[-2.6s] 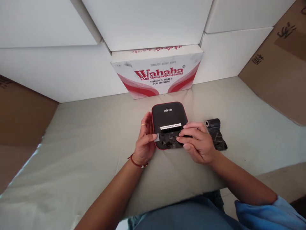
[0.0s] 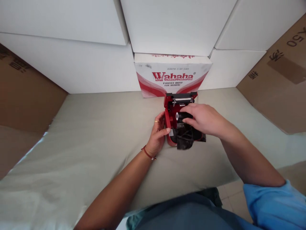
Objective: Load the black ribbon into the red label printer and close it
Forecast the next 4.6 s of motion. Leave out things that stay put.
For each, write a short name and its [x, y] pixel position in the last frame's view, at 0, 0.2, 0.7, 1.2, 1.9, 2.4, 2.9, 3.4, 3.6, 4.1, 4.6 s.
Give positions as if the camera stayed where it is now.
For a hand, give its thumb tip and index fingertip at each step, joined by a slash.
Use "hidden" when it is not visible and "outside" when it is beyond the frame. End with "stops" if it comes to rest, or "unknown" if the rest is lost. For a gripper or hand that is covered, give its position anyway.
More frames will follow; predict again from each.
black ribbon roll: [185, 121] [180, 118] [178, 122] [180, 122] [180, 120] [182, 121] hidden hidden hidden hidden [180, 121]
right hand: [184, 120]/[178, 115] [182, 117]/[178, 112] [186, 129]/[180, 130] [193, 148]/[182, 141] [210, 96]/[202, 94] [207, 93]/[192, 90] [196, 126]/[186, 123] [196, 139]/[188, 133] [199, 145]/[191, 140] [200, 142]/[191, 140] [197, 141]/[190, 139]

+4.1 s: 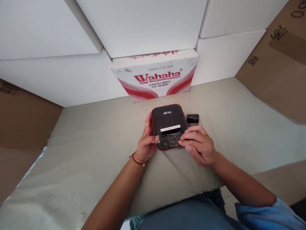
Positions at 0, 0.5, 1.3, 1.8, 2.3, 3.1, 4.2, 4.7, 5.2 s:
black ribbon roll: [193, 119] [193, 119] [193, 119] [193, 119] [184, 121] [168, 125] [168, 122] [170, 123] [167, 122]
black ribbon roll: hidden [168, 124] [166, 127] [208, 126] [199, 129] stops
right hand: [187, 148]/[178, 145] [184, 147]/[176, 145] [177, 125]/[175, 120] [207, 117]/[203, 113] unknown

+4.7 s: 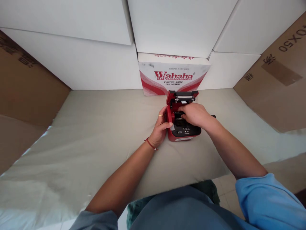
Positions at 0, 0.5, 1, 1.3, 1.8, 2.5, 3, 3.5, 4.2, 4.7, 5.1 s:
left hand: [171, 124]/[168, 107] [172, 124]/[169, 107] [172, 124]/[169, 107] [172, 124]/[169, 107] [172, 123]/[169, 107] [171, 123]/[165, 107] [185, 139]/[190, 133] [181, 140]/[192, 134] [181, 141]/[193, 134] [181, 140]/[193, 132] [167, 128]/[161, 116]
right hand: [183, 115]/[178, 113] [183, 113]/[180, 115] [178, 120]/[174, 118] [187, 129]/[180, 126] [193, 119]/[186, 119] [190, 139]/[185, 132] [191, 141]/[186, 135] [210, 90]/[200, 85] [193, 122]/[185, 120] [194, 126]/[185, 120] [190, 142]/[183, 133]

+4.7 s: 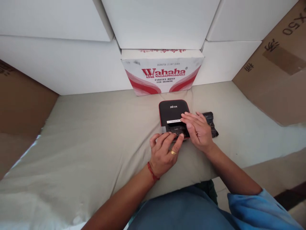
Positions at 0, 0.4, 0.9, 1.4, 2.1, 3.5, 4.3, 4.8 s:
black ribbon roll: hidden hidden hidden [174, 119] [179, 121] [192, 113] stops
black ribbon roll: [209, 119] [209, 119] [209, 119] [209, 119] [209, 119] [179, 120] [175, 117] [174, 116]
left hand: [175, 143]/[186, 136] [160, 130]/[153, 118] [165, 127]/[156, 104] [164, 130]/[156, 105] [164, 129]/[158, 106] [164, 128]/[160, 107] stops
right hand: [188, 127]/[178, 122] [184, 145]/[175, 137] [183, 143]/[175, 137] [186, 124]/[179, 123] [185, 121]/[182, 117] [177, 118]/[171, 114] [180, 112]/[176, 111] [178, 109]/[175, 111]

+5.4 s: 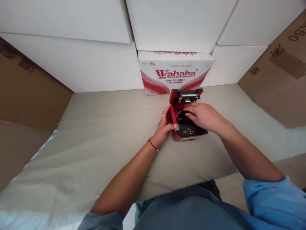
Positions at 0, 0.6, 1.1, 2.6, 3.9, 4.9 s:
left hand: [176, 125]/[172, 105] [176, 125]/[172, 105] [176, 125]/[172, 106] [190, 140]/[200, 134] [176, 125]/[169, 105] [163, 111]/[163, 123]
right hand: [187, 113]/[183, 113] [190, 117]/[185, 120] [200, 132]/[193, 134] [204, 117]/[192, 118] [202, 136]/[193, 134] [188, 114]/[184, 116]

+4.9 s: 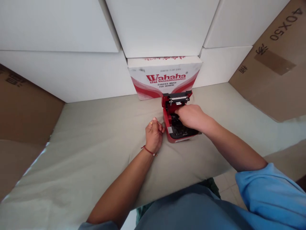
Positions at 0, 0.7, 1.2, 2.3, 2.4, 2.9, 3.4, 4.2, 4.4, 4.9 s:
black ribbon roll: [194, 114] [194, 114] [196, 117] [177, 117] [176, 117] [177, 120] [178, 118] hidden hidden hidden
black ribbon roll: [177, 119] [214, 121] stops
left hand: [156, 115]/[158, 127] [161, 121]/[161, 121] [162, 119]/[162, 120] [162, 120]/[162, 120] [162, 120]/[162, 120] [162, 118]/[162, 118] [185, 141]/[186, 137] [179, 137]/[186, 137] stops
right hand: [181, 116]/[178, 118] [217, 119]/[213, 117] [196, 117]/[191, 113] [180, 115]/[174, 113] [179, 115]/[173, 114] [187, 144]/[179, 132] [186, 143]/[179, 128] [199, 110]/[185, 115] [195, 117]/[184, 119] [192, 118]/[182, 118]

